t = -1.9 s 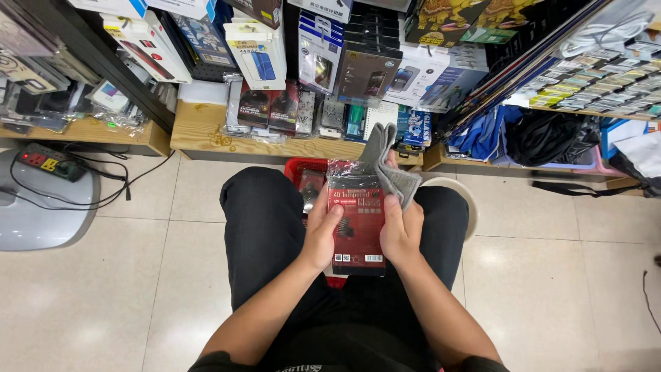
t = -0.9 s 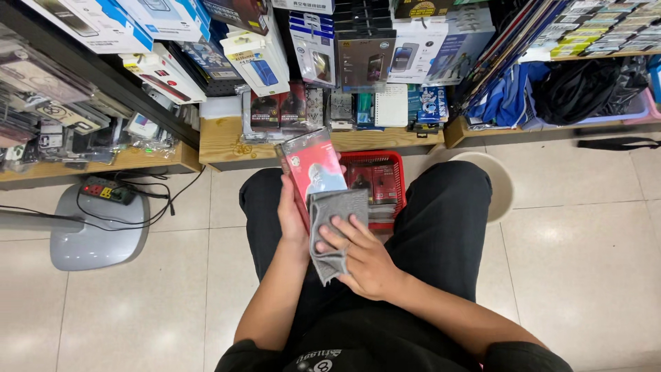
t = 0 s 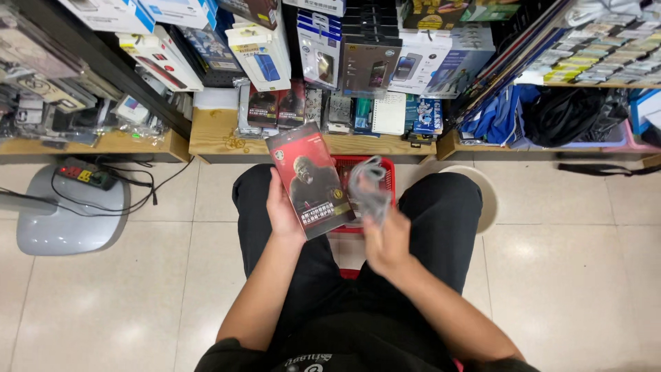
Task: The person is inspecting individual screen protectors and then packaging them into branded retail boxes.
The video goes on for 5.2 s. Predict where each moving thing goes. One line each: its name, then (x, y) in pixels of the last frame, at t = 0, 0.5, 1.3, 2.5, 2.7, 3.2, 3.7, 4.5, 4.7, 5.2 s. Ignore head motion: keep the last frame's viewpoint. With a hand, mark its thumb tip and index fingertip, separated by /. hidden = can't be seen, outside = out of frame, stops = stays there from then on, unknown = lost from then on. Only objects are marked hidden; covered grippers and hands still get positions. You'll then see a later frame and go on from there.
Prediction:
stack of red gorilla screen protector packs: (310, 181) (342, 218) (329, 205) (324, 212) (322, 213) (343, 209) (329, 173) (317, 164) (318, 185) (327, 190)
gray cleaning cloth: (369, 190) (353, 182) (331, 182) (366, 185) (355, 184) (382, 192) (379, 199) (377, 197) (387, 179) (392, 167)
left hand: (279, 165)/(309, 155) (338, 193)/(348, 174) (315, 190)/(326, 173) (299, 193)/(309, 175) (303, 196)/(308, 174) (333, 199)/(326, 168) (317, 159)/(297, 134) (318, 167)/(293, 150) (327, 190)/(298, 169) (336, 200)/(308, 174)
right hand: (361, 212)/(355, 214) (346, 208)/(337, 180) (329, 209)/(322, 179) (365, 196)/(351, 167) (350, 208)/(346, 174) (376, 201)/(363, 214) (378, 201)/(365, 196) (386, 186)/(379, 165) (388, 169)/(381, 155) (400, 155)/(391, 145)

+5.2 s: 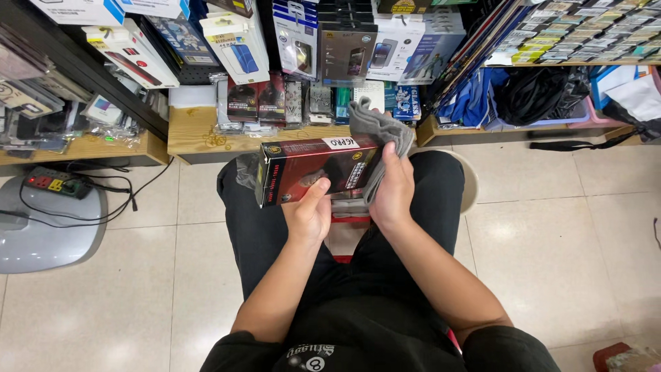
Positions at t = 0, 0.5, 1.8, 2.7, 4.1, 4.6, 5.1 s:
stack of red gorilla screen protector packs: (318, 170) (304, 167) (348, 175) (324, 168) (351, 190) (332, 162) (306, 168)
gray cleaning cloth: (382, 139) (359, 209) (401, 149) (351, 190) (354, 158) (374, 186) (348, 181)
left hand: (328, 180)/(299, 156) (279, 174)/(269, 151) (365, 215)/(329, 140) (349, 179)/(331, 149) (359, 199)/(348, 153) (349, 185)/(308, 135) (281, 155)/(293, 157)
right hand: (389, 126)/(379, 119) (376, 189)/(363, 186) (440, 142)/(417, 161) (345, 227)/(341, 187) (363, 180)/(348, 154) (390, 202)/(373, 182) (336, 208)/(333, 173)

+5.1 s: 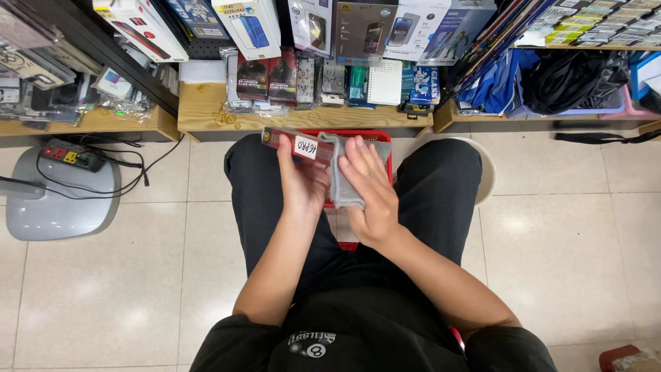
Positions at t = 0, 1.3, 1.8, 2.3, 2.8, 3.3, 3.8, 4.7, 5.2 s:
stack of red gorilla screen protector packs: (313, 152) (300, 145) (325, 51) (338, 94) (330, 88) (342, 102) (342, 100) (270, 43) (269, 62)
gray cleaning cloth: (353, 168) (369, 165) (364, 102) (347, 130) (363, 110) (384, 89) (363, 65) (342, 124) (344, 93)
left hand: (286, 137)/(300, 140) (292, 131)/(250, 130) (369, 71)/(297, 31) (349, 93)/(338, 85) (330, 78)/(322, 71) (324, 81)/(329, 78) (337, 80)/(340, 68) (240, 36)/(266, 24) (234, 55)/(277, 38)
right hand: (339, 197)/(338, 159) (383, 149)/(370, 160) (379, 61)/(365, 77) (352, 102)/(346, 100) (375, 91)/(364, 107) (395, 84)/(383, 105) (347, 100)/(341, 70) (356, 104)/(346, 114) (362, 70)/(348, 78)

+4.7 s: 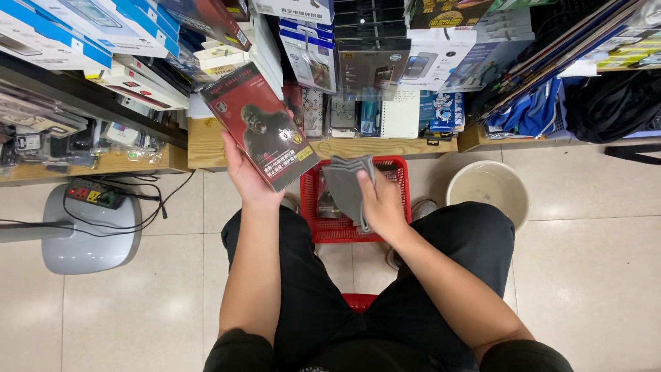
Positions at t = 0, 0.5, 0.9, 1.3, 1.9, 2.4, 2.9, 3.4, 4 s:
stack of red gorilla screen protector packs: (259, 126) (260, 143) (261, 147) (258, 147) (290, 147) (293, 167) (246, 287) (245, 275) (256, 257)
gray cleaning cloth: (349, 188) (350, 155) (361, 173) (339, 118) stops
small white spiral notebook: (400, 114) (400, 114) (400, 114) (400, 114) (400, 114) (400, 114) (400, 114) (400, 109) (373, 132)
left hand: (224, 127)/(254, 104) (220, 145)/(269, 112) (222, 148)/(267, 116) (221, 151)/(257, 118) (258, 151)/(274, 131) (245, 155)/(300, 137) (210, 280)/(260, 251) (215, 269)/(240, 254) (233, 254)/(227, 239)
right hand: (363, 172)/(353, 177) (368, 139)/(353, 138) (377, 159)/(365, 163) (358, 121)/(347, 124) (352, 126)/(353, 130) (414, 125)/(420, 134) (385, 149)/(369, 120) (389, 138)/(376, 117) (386, 136)/(379, 131)

